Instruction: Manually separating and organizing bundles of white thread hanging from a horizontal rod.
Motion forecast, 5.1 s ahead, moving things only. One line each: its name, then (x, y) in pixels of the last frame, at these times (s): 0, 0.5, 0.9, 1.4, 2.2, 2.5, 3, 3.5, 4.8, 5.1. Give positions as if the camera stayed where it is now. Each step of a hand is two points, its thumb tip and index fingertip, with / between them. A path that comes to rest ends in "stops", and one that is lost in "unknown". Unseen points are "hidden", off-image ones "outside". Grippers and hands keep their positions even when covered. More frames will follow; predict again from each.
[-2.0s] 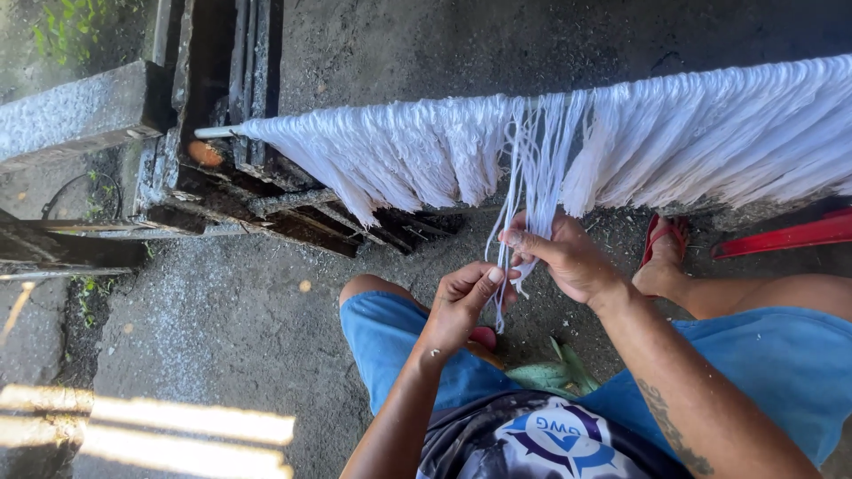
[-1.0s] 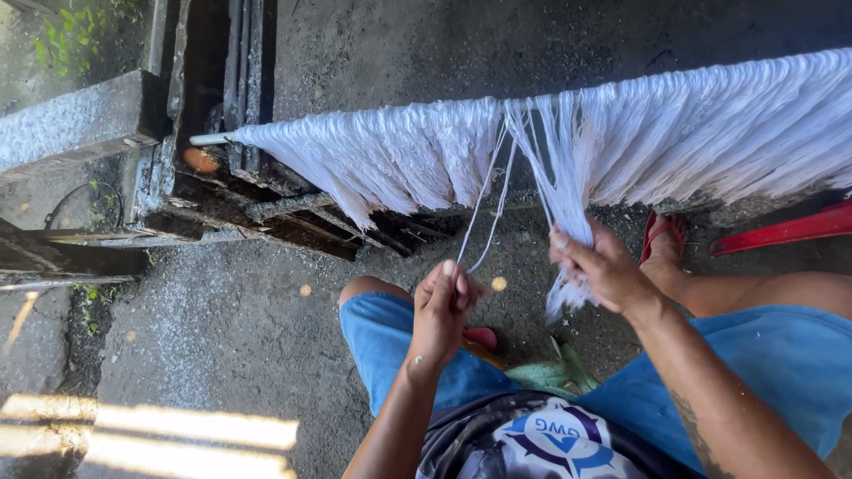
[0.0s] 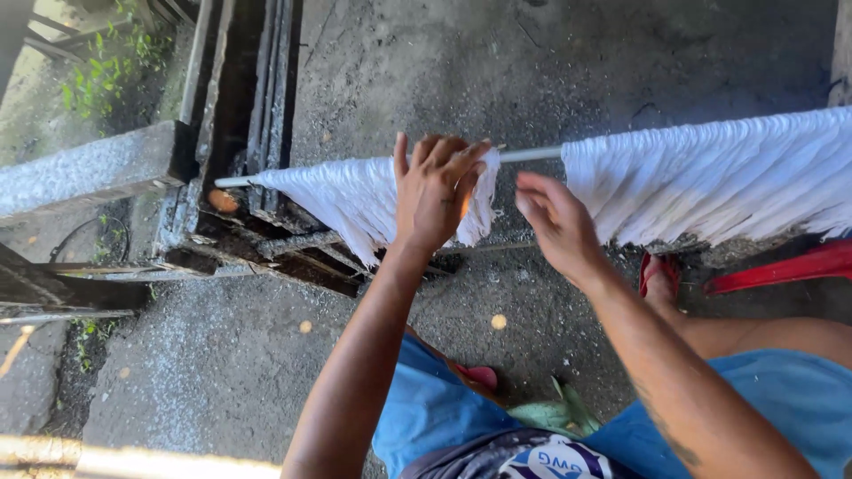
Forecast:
white thread bundle: (485, 193) (551, 186) (540, 196) (545, 217) (557, 224) (559, 243) (546, 217) (533, 184) (553, 220) (557, 229)
left hand: (482, 166)/(486, 142) (489, 170)/(470, 153) (473, 181)/(469, 154) (520, 226)/(520, 188) (502, 227)/(508, 211) (512, 200)/(520, 202) (546, 209)/(539, 209) (537, 172)/(520, 176) (494, 200)/(520, 215) (510, 280)/(527, 304)
right hand: (522, 201)/(519, 176) (557, 166)/(554, 164) (528, 208)/(515, 225) (517, 262)/(511, 263) (559, 281)/(550, 295) (556, 305)/(534, 321) (545, 188)/(543, 190) (555, 165)/(556, 162) (534, 218)/(529, 229) (543, 263)/(532, 274)

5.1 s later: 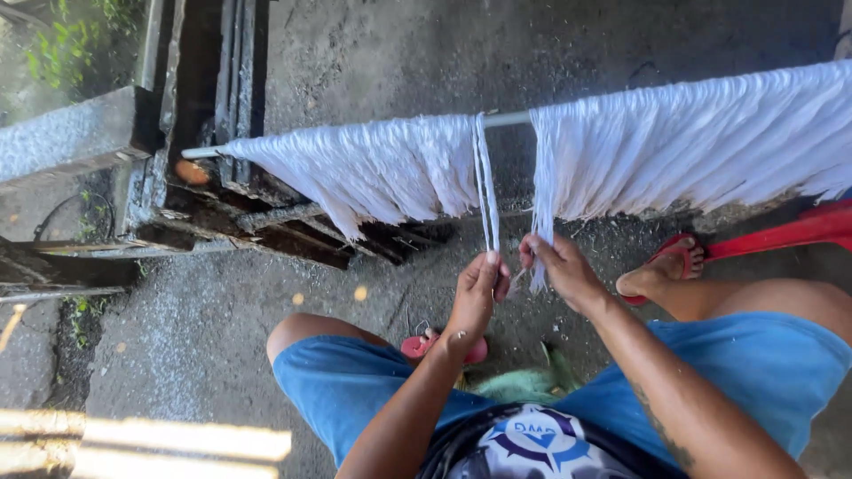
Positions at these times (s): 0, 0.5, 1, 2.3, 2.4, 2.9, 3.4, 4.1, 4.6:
white thread bundle: (543, 200) (541, 208) (541, 209) (515, 209) (518, 212) (531, 204) (511, 210) (525, 199) (530, 180)
left hand: (495, 252)/(512, 276) (512, 232)/(489, 198) (552, 248)/(545, 252) (524, 249)/(517, 252) (534, 252)/(525, 255) (544, 250)/(533, 254) (519, 251)/(513, 259) (529, 248)/(524, 251) (476, 228)/(487, 230)
right hand: (531, 234)/(520, 245) (518, 253)/(504, 275) (553, 231)/(551, 229) (585, 211)/(580, 207) (568, 219)/(561, 218) (538, 226)/(536, 225) (562, 219)/(549, 219) (522, 229)/(518, 225) (568, 234)/(568, 236)

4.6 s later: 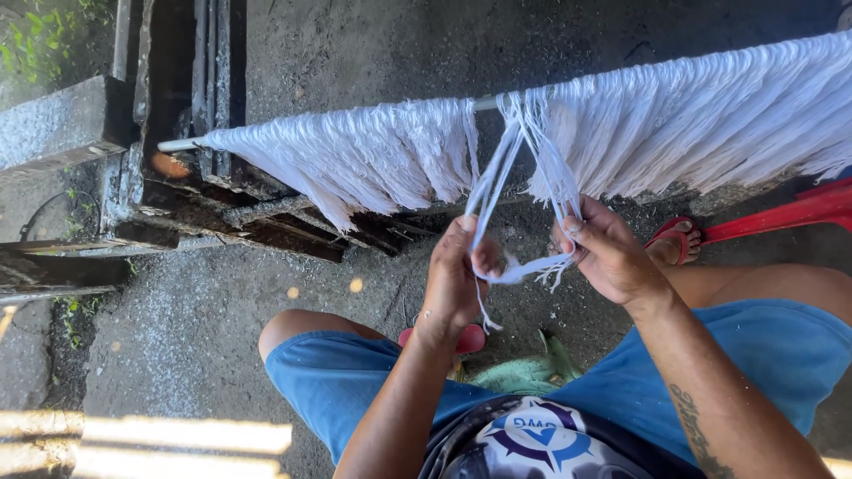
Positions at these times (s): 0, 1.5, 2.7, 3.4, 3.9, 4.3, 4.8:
white thread bundle: (526, 166) (521, 185) (519, 181) (534, 174) (531, 188) stops
left hand: (471, 219)/(483, 220) (528, 248)/(518, 250) (525, 263)/(517, 273) (490, 236)/(494, 239) (466, 224)/(477, 230) (528, 231)/(524, 231) (503, 228)/(507, 223)
right hand: (566, 222)/(567, 224) (508, 236)/(504, 233) (539, 214)/(528, 204) (542, 219)/(538, 220) (534, 229)/(528, 229) (523, 246)/(526, 247) (539, 241)/(537, 239)

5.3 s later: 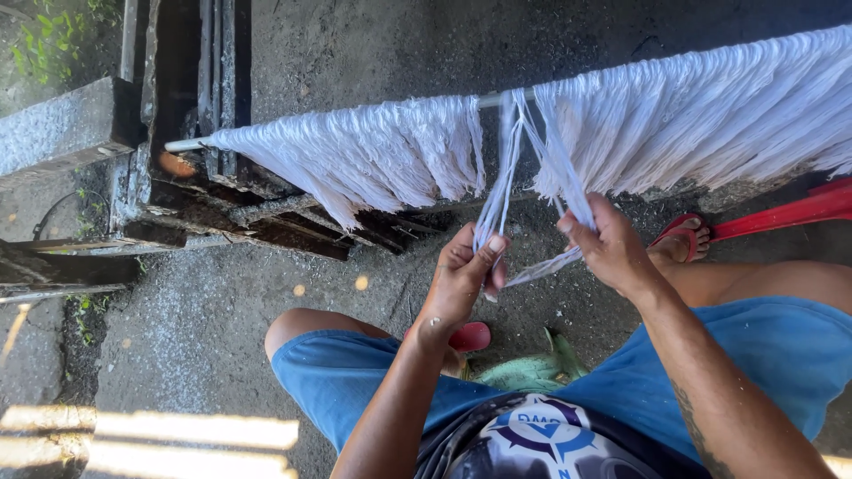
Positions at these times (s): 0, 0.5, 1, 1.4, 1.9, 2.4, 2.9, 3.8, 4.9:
white thread bundle: (532, 173) (523, 179) (526, 174) (548, 181) (533, 182) (571, 177) (610, 167) hidden hidden
left hand: (500, 239)/(506, 247) (526, 257)/(520, 268) (516, 240)/(516, 241) (487, 236)/(495, 236) (494, 250)/(501, 247) (482, 266)/(495, 281) (505, 296)/(507, 290) (441, 104)/(426, 79) (400, 130)/(388, 106)
right hand: (564, 221)/(565, 220) (517, 224)/(512, 224) (502, 222)/(505, 221) (551, 214)/(543, 213) (513, 228)/(501, 221) (565, 199)/(561, 203) (608, 225)/(608, 239) (634, 253)/(648, 252) (655, 251)/(662, 250)

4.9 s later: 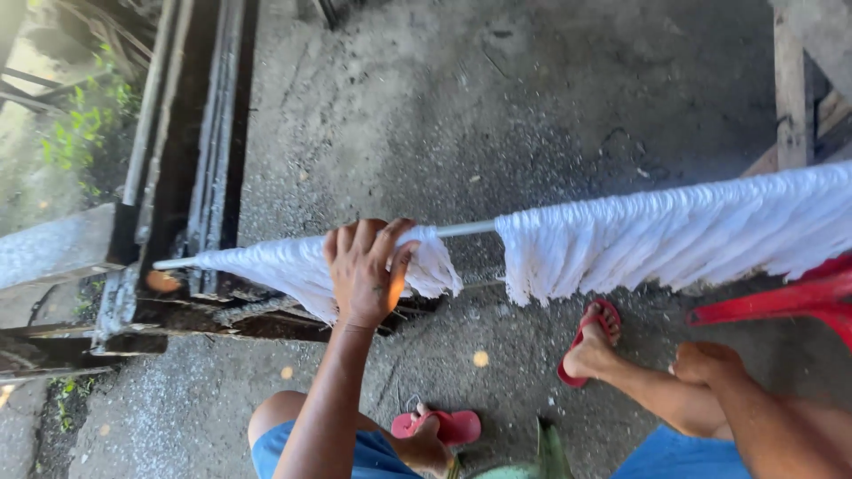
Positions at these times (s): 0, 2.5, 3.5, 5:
white thread bundle: (437, 262) (437, 262) (434, 291) (490, 324)
left hand: (418, 243)/(411, 221) (470, 243)/(467, 221) (471, 244)/(466, 220) (498, 290)/(498, 254)
right hand: (670, 367)/(679, 366) (689, 376)/(670, 356) (482, 253)/(483, 235) (513, 320)/(505, 325)

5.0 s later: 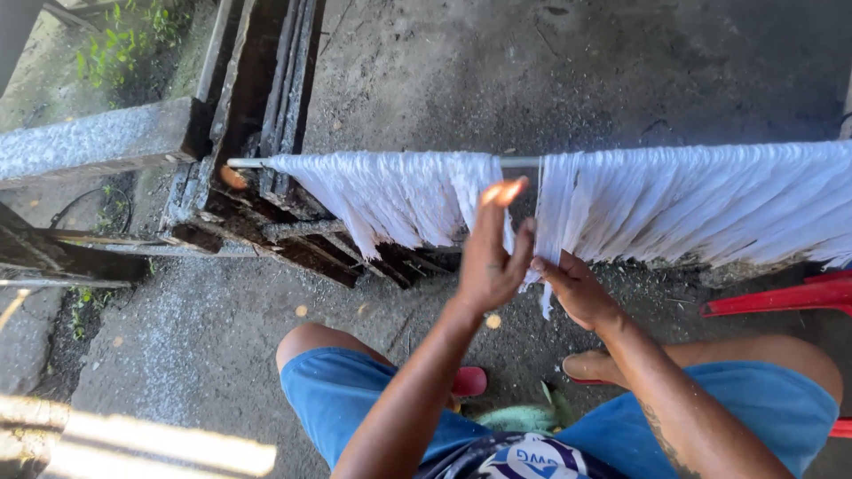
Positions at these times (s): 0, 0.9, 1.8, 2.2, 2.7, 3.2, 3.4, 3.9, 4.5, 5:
white thread bundle: (552, 220) (549, 229) (538, 229) (555, 231) (531, 234) (539, 232) (546, 230) (546, 231) (541, 233) (530, 234)
left hand: (524, 218)/(526, 180) (569, 264)/(561, 267) (546, 275)/(546, 265) (569, 269)/(562, 277) (540, 275)/(534, 277) (550, 284)/(547, 285) (560, 280)/(558, 283) (560, 286)/(558, 294) (556, 295)/(554, 303) (535, 294)/(543, 304)
right hand: (529, 253)/(519, 260) (571, 268)/(559, 253) (585, 270)/(584, 273) (581, 282)/(579, 286) (590, 272)/(593, 266) (561, 289)/(562, 283) (556, 291)/(560, 286) (559, 299)/(574, 289) (557, 282)/(547, 273) (579, 268)/(575, 270)

